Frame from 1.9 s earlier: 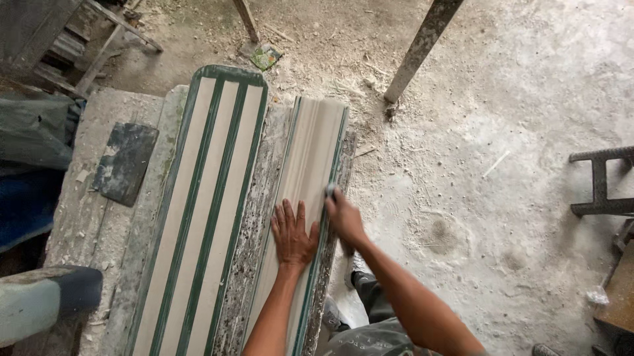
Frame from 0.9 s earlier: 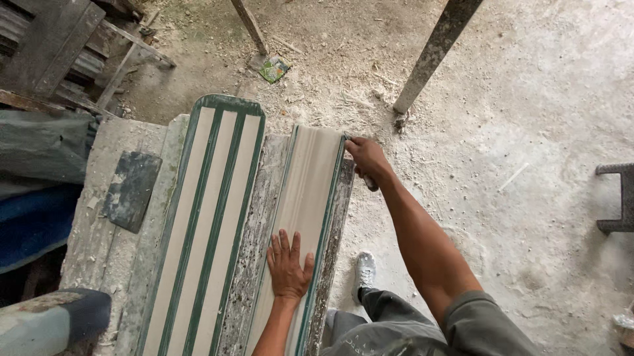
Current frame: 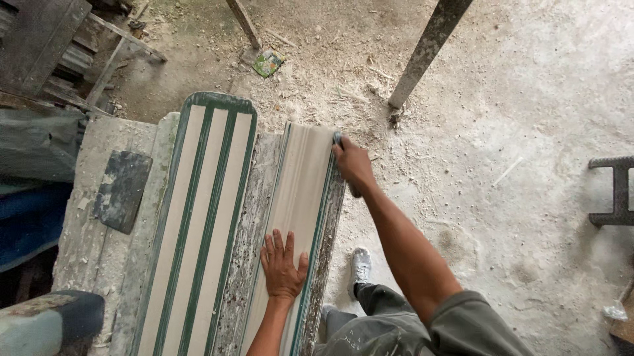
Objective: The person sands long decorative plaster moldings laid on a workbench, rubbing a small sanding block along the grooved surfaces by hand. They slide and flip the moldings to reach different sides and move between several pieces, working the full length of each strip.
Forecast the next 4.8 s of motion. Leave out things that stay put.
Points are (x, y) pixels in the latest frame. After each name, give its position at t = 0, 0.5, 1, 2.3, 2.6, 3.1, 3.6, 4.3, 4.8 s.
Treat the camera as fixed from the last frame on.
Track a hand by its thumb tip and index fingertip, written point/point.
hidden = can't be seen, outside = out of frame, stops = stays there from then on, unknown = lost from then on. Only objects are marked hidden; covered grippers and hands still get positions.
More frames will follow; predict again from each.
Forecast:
small metal scraper with dark handle: (346, 163) (363, 149) (346, 186) (337, 218) (325, 260) (376, 162) (351, 199) (351, 192) (316, 236)
left hand: (305, 254)/(289, 232) (305, 253)/(291, 231) (304, 250)/(292, 229) (306, 303)/(284, 279) (304, 305)/(281, 279) (301, 305)/(280, 279) (298, 296)/(283, 274) (302, 313)/(284, 300) (320, 312)/(311, 309)
right hand: (334, 151)/(336, 148) (354, 127)/(358, 122) (342, 163)/(336, 175) (340, 203)/(329, 205) (333, 241)/(320, 245) (369, 150)/(366, 158) (364, 197)/(346, 190) (348, 201)/(353, 193) (330, 235)/(310, 233)

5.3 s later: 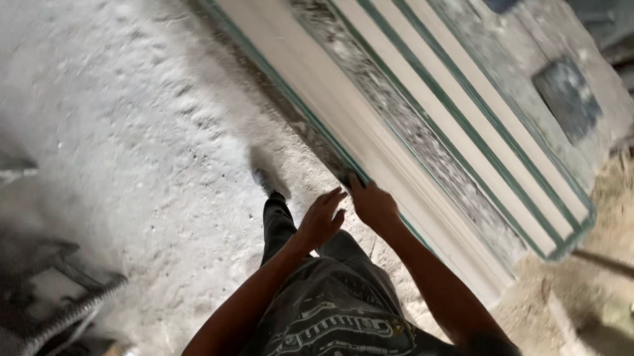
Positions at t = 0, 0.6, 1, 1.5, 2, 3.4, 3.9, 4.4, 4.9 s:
small metal scraper with dark handle: (357, 184) (295, 99) (283, 74) (239, 12) outside (348, 233) (445, 269) (422, 205) (514, 320)
left hand: (342, 214)/(344, 195) (289, 160)/(280, 141) (239, 139)/(230, 123) (199, 116)/(193, 105) (139, 63)/(137, 57) (255, 174)/(254, 162) (386, 201)/(385, 175) (389, 219)/(387, 180) (391, 224)/(388, 182)
right hand: (358, 199)/(354, 174) (290, 107)/(295, 89) (282, 83)/(280, 60) (230, 16)/(236, 4) outside (339, 228)/(348, 213) (444, 272)/(446, 261) (424, 218)/(426, 205) (506, 321)/(512, 299)

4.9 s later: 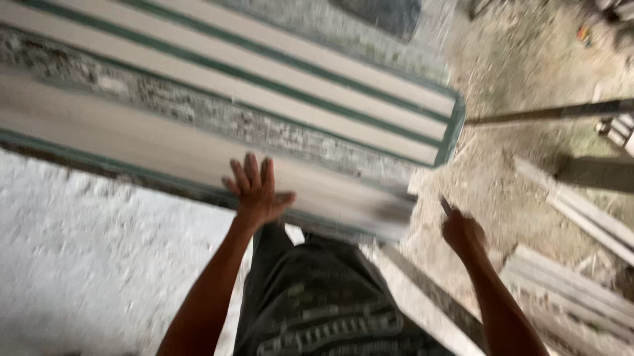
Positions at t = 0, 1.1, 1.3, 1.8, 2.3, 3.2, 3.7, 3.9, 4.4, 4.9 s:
small metal scraper with dark handle: (451, 213) (352, 176) (307, 164) (297, 170) (284, 163) (359, 191) (330, 178) (286, 164) (335, 172) (346, 186)
left hand: (293, 192)/(266, 156) (333, 195)/(343, 173) (296, 173)/(308, 162) (283, 174)/(297, 167) (268, 165)/(284, 161) (349, 189)/(359, 187) (319, 180)/(324, 173) (287, 169)/(289, 161) (337, 174)/(337, 167) (332, 191)/(344, 185)
right hand: (445, 217)/(444, 194) (350, 183)/(342, 173) (382, 233)/(387, 228) (374, 249)/(370, 250) (379, 259)/(371, 254) (374, 275)/(358, 258) (377, 278)/(367, 268) (375, 281)/(366, 272) (383, 291)/(375, 281) (380, 290)/(374, 284)

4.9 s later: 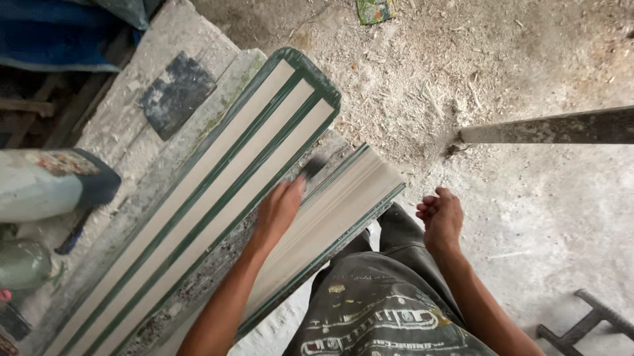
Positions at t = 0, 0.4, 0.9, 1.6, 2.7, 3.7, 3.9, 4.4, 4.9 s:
small metal scraper with dark handle: (303, 178) (283, 194) (269, 221) (307, 188) (360, 149) (367, 142) (419, 144) (428, 175) (422, 173)
left hand: (298, 194)/(301, 180) (277, 209)/(281, 191) (271, 235)/(270, 216) (297, 202)/(307, 184) (369, 225)/(336, 184) (370, 221)/(341, 180) (369, 224)/(339, 179) (366, 226)/(337, 175) (359, 222)/(331, 170)
right hand: (443, 192)/(436, 192) (438, 194)/(432, 195) (442, 198)/(437, 198) (457, 201)/(451, 202) (352, 155)/(353, 136) (360, 137)/(364, 143) (398, 146)/(402, 155) (414, 172)/(415, 170) (413, 169)/(409, 167)

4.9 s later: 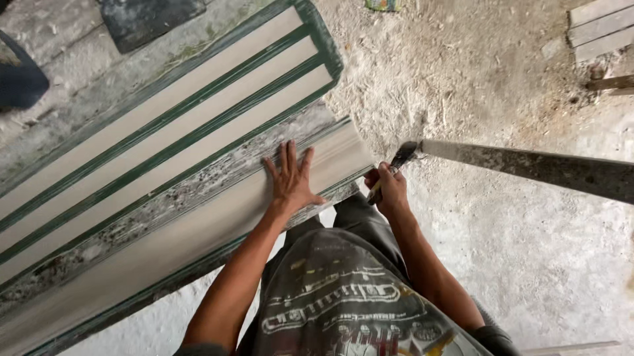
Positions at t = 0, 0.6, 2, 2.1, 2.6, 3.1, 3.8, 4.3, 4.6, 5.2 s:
small metal scraper with dark handle: (390, 172) (386, 189) (369, 165) (353, 142) (355, 118) (380, 178) (345, 142) (300, 134) (265, 153) (356, 75)
left hand: (322, 204)/(308, 147) (356, 187)/(335, 138) (340, 187)/(320, 138) (339, 187)/(318, 138) (332, 188)/(314, 138) (295, 185)/(286, 164) (281, 199)/(240, 189) (291, 193)/(246, 180) (295, 193)/(248, 181) (279, 191)/(236, 185)
right hand: (384, 166)/(380, 164) (385, 189)/(381, 182) (360, 155)/(355, 155) (357, 148)/(352, 148) (354, 118)/(348, 112) (378, 183)/(368, 177) (346, 148)/(339, 133) (299, 142)/(290, 129) (267, 157)/(252, 145) (366, 82)/(362, 79)

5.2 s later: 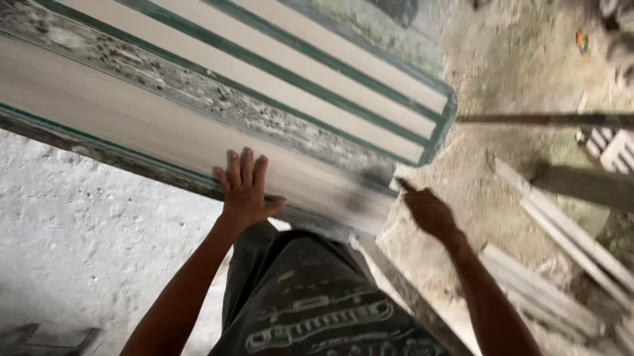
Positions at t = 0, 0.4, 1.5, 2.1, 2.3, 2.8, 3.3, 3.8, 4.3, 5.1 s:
small metal scraper with dark handle: (408, 189) (364, 168) (213, 77) (358, 134) (265, 88) (249, 81) (161, 42) (115, 27) (91, 16) (110, 24)
left hand: (284, 199)/(260, 160) (271, 169)/(211, 144) (206, 115)/(147, 119) (217, 120)/(160, 121) (221, 121)/(163, 122) (126, 87)/(63, 91) (108, 73)/(37, 72) (128, 79)/(73, 80) (141, 88)/(91, 88) outside
right hand: (410, 201)/(407, 194) (362, 174)/(358, 166) (206, 87)/(205, 77) (364, 146)/(342, 136) (274, 95)/(252, 88) (256, 93)/(235, 82) (167, 49)/(163, 32) (113, 36)/(99, 23) (93, 26)/(74, 14) (98, 36)/(77, 24)

